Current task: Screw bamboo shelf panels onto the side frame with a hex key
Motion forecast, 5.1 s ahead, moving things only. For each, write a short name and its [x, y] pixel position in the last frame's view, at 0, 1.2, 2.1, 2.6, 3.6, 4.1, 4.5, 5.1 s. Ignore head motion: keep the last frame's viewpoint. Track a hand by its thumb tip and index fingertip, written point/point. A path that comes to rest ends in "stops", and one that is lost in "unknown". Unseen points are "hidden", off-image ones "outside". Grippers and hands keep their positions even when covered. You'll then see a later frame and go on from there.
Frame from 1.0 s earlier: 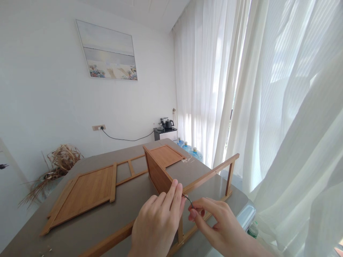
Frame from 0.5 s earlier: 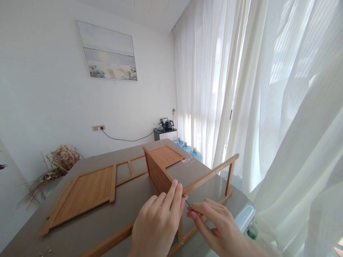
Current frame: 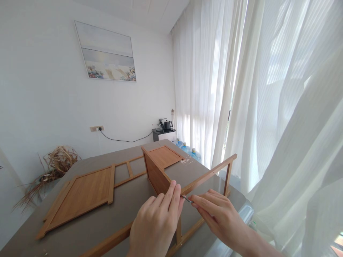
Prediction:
metal hex key: [188, 200] [187, 203] [187, 208] [188, 201] [187, 203] stops
right hand: [197, 206]/[190, 205] [187, 216]/[190, 224] [191, 217]/[191, 222] [195, 208]/[192, 211] [184, 215]/[184, 224] [181, 213]/[182, 225] [181, 221]/[184, 233] [195, 210]/[190, 212]

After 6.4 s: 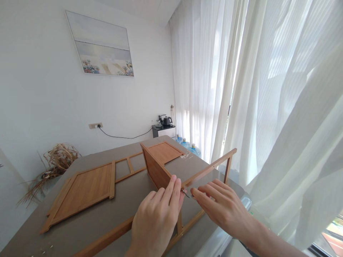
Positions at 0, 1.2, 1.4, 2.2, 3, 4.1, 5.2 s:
metal hex key: [187, 196] [186, 194] [187, 194] [187, 195] [188, 203] [186, 194] [187, 193]
right hand: [202, 197]/[193, 195] [199, 197]/[191, 195] [198, 197]/[191, 194] [188, 205]/[188, 218] [187, 213]/[190, 226] [186, 205]/[189, 221] [195, 197]/[193, 200]

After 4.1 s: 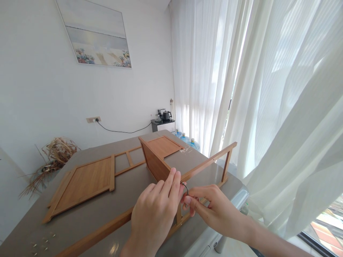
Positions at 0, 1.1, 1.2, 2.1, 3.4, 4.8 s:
right hand: [186, 199]/[188, 214] [195, 191]/[193, 194] [196, 191]/[194, 193] [193, 196]/[194, 204] [190, 201]/[188, 204] [191, 198]/[197, 210]

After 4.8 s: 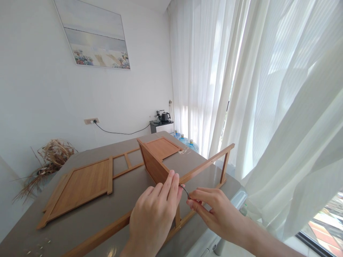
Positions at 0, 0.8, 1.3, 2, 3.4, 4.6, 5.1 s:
metal hex key: [186, 191] [187, 191] [184, 190] [184, 194] [187, 190] [181, 201] [187, 190]
right hand: [190, 201]/[196, 213] [194, 196]/[197, 207] [180, 208]/[183, 219] [188, 200]/[191, 208] [196, 193]/[202, 202] [185, 214]/[190, 226] [198, 191]/[199, 197]

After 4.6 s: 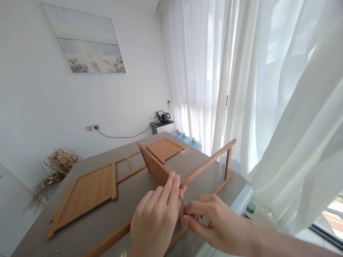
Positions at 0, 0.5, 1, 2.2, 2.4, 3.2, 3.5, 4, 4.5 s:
metal hex key: [183, 203] [189, 191] [191, 191] [185, 193] [186, 193] [188, 191] [187, 193] stops
right hand: [187, 216]/[193, 228] [200, 191]/[201, 197] [210, 186]/[208, 196] [178, 213]/[185, 225] [183, 211]/[193, 224] [195, 196]/[201, 202] [196, 197]/[201, 204] [194, 196]/[200, 202] [187, 206]/[198, 221]

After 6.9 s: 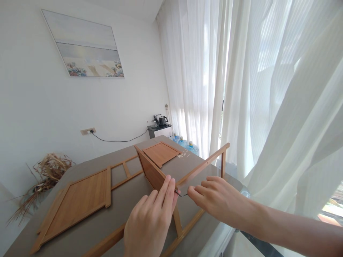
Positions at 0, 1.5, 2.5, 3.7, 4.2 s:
right hand: [200, 192]/[202, 204] [190, 202]/[197, 210] [175, 216]/[182, 232] [177, 216]/[184, 244] [184, 205]/[191, 218]

